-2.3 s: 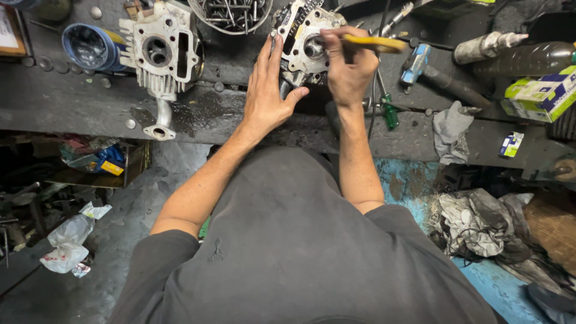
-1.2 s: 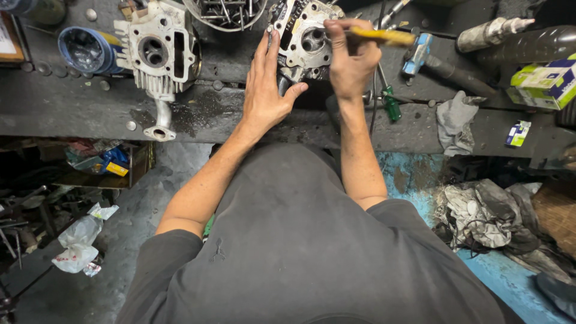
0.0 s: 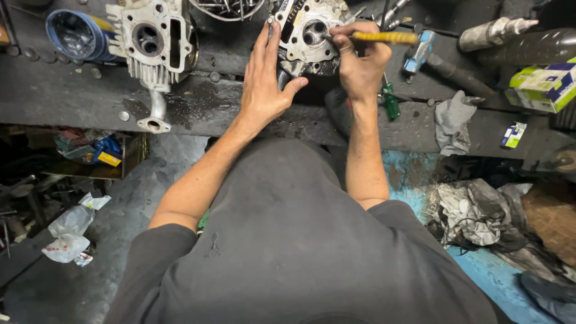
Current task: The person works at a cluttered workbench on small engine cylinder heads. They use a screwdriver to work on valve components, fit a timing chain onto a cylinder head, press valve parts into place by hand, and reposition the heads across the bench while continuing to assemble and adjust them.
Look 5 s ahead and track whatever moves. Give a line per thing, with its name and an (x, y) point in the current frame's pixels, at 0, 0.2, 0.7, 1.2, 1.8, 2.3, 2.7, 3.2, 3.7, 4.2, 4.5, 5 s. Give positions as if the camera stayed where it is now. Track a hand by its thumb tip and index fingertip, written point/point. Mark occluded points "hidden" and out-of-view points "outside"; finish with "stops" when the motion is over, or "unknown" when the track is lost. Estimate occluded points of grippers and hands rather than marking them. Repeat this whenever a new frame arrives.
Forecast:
yellow flat scraper blade: (374, 37) (375, 35) (380, 34) (380, 20) (370, 22) (288, 139) (256, 117) (214, 131) (224, 131) (230, 116) (233, 107) (243, 105)
finned cylinder head with curved intake pipe: (154, 41) (154, 41) (154, 41) (154, 41) (154, 41) (154, 41) (164, 27) (204, 112) (207, 110) stops
left hand: (305, 83)/(273, 23) (305, 83)/(272, 23) (305, 82)/(273, 23) (303, 76)/(273, 23) (250, 122)/(252, 119) (207, 131)/(199, 128) (190, 72)/(127, 44) (202, 148)/(171, 115) (197, 144)/(173, 106) (198, 142)/(173, 101) stops
right hand: (342, 32)/(347, 30) (342, 30)/(349, 28) (339, 29)/(343, 28) (343, 18)/(347, 17) (332, 41)/(332, 36) (300, 153)/(279, 104) (258, 115)/(258, 97) (217, 133)/(216, 127) (218, 130)/(215, 124) (232, 127)/(220, 120) (236, 121)/(228, 117) (247, 124)/(234, 119)

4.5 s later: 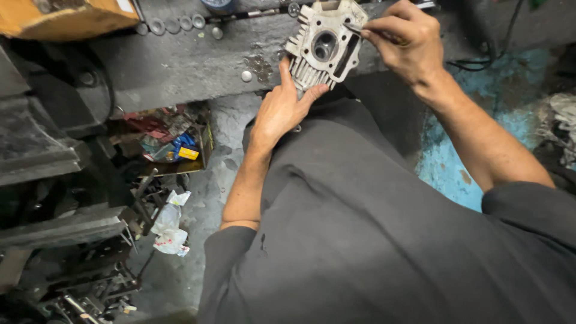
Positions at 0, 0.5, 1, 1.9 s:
yellow flat scraper blade: (364, 32) (372, 27) (363, 33) (351, 54)

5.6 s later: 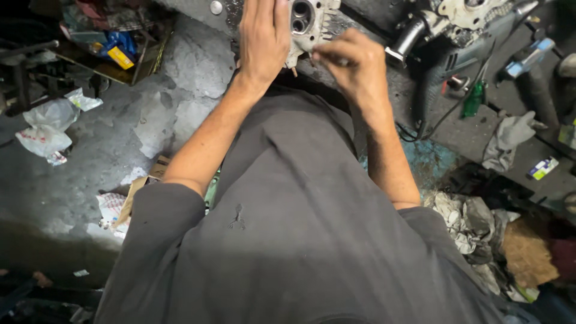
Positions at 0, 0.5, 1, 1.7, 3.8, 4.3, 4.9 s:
yellow flat scraper blade: (326, 58) hidden hidden (320, 41) hidden hidden (311, 29)
finned cylinder head with curved intake pipe: (302, 20) hidden hidden (299, 9) stops
right hand: (317, 52)/(322, 41) (333, 28)/(331, 21) (312, 40)/(318, 33) (324, 37)/(329, 32) unknown

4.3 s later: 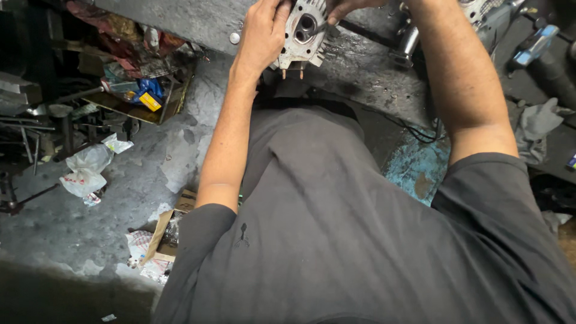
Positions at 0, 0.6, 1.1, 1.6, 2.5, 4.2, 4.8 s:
yellow flat scraper blade: hidden (318, 44) (323, 56) (318, 45) (325, 14) (352, 57) (314, 43)
finned cylinder head with curved intake pipe: (302, 31) (302, 30) (303, 27) (302, 15) (300, 9) outside (303, 23)
left hand: (286, 2)/outside (285, 1)/outside outside (273, 9)/outside (277, 10)/(277, 4) outside (289, 47)/(259, 16)

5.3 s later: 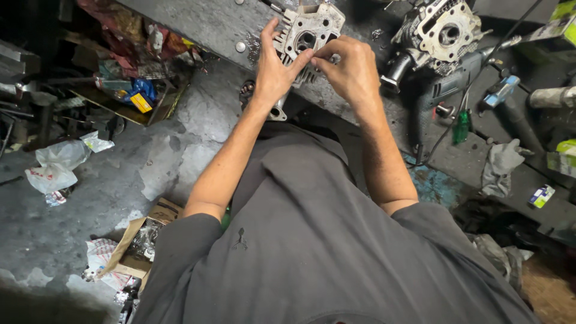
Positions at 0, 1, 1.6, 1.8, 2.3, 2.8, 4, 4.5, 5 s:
yellow flat scraper blade: (320, 59) (323, 64) (319, 57) (321, 54) (319, 60) (320, 60) (316, 68) (321, 61) (319, 75)
finned cylinder head with curved intake pipe: (307, 42) (306, 53) (304, 47) (304, 46) (304, 46) (304, 48) (307, 59) (307, 57) (310, 62)
left hand: (311, 52)/(274, 16) (311, 61)/(275, 20) (308, 60)/(279, 20) (308, 55)/(280, 23) (309, 60)/(278, 20) (309, 62)/(275, 17) (293, 72)/(254, 44) (313, 58)/(277, 25) (308, 73)/(270, 33)
right hand: (314, 60)/(320, 53) (315, 66)/(319, 57) (314, 60)/(317, 54) (312, 58)/(317, 50) (316, 64)/(319, 59) (314, 65)/(319, 56) (313, 72)/(318, 66) (316, 62)/(320, 56) (319, 79)/(323, 72)

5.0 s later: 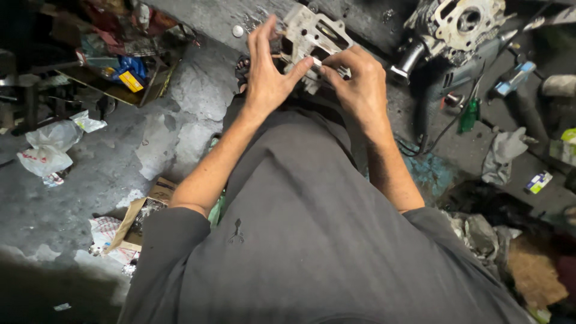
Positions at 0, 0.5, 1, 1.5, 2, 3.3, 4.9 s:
yellow flat scraper blade: (324, 65) (331, 71) (329, 68) (319, 73) (326, 75) (361, 57) (301, 33)
finned cylinder head with curved intake pipe: (314, 50) (314, 49) (314, 46) (310, 54) (312, 54) (295, 79) hidden
left hand: (311, 62)/(270, 16) (320, 65)/(281, 9) (322, 59)/(280, 13) (303, 88)/(262, 48) (315, 70)/(288, 19) (280, 63)/(257, 36) unknown
right hand: (324, 70)/(329, 62) (324, 74)/(329, 65) (321, 69)/(327, 61) (319, 76)/(326, 70) (319, 80)/(322, 69) (360, 71)/(365, 55) (300, 38)/(305, 32)

